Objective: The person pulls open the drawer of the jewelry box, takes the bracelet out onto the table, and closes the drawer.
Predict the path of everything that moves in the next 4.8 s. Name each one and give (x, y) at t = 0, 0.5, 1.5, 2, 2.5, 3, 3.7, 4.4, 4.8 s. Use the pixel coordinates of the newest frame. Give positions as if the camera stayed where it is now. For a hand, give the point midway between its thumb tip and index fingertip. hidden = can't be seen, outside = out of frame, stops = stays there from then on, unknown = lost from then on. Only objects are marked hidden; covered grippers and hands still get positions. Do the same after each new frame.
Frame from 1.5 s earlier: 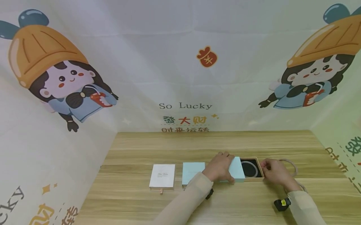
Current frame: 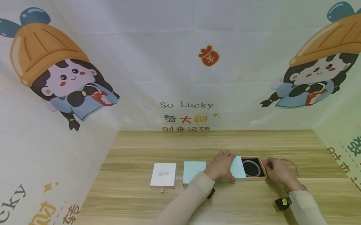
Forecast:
pale translucent bracelet: (251, 168) (251, 168) (251, 167) (250, 166) (250, 165) (258, 160) (272, 146) (278, 149) (278, 149)
right hand: (255, 163) (251, 160) (237, 164) (236, 164) (237, 162) (244, 154) (258, 141) (265, 145) (265, 145)

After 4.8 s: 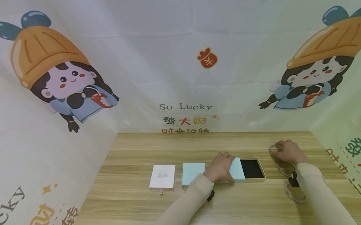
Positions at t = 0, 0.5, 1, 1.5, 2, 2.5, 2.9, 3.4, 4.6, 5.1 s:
left hand: (226, 166) (226, 166) (226, 166) (226, 166) (226, 166) (226, 166) (226, 166) (226, 166) (227, 166) (223, 158)
right hand: (264, 146) (257, 142) (252, 147) (252, 160) (253, 161) (253, 166) (252, 166) (247, 166) (234, 166) (234, 158)

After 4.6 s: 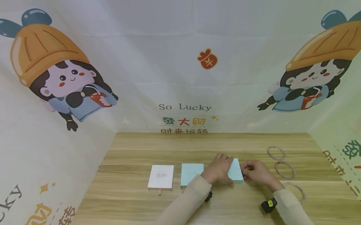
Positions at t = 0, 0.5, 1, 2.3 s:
left hand: (226, 167) (222, 158) (216, 167) (213, 163)
right hand: (233, 167) (232, 159) (228, 159) (234, 170)

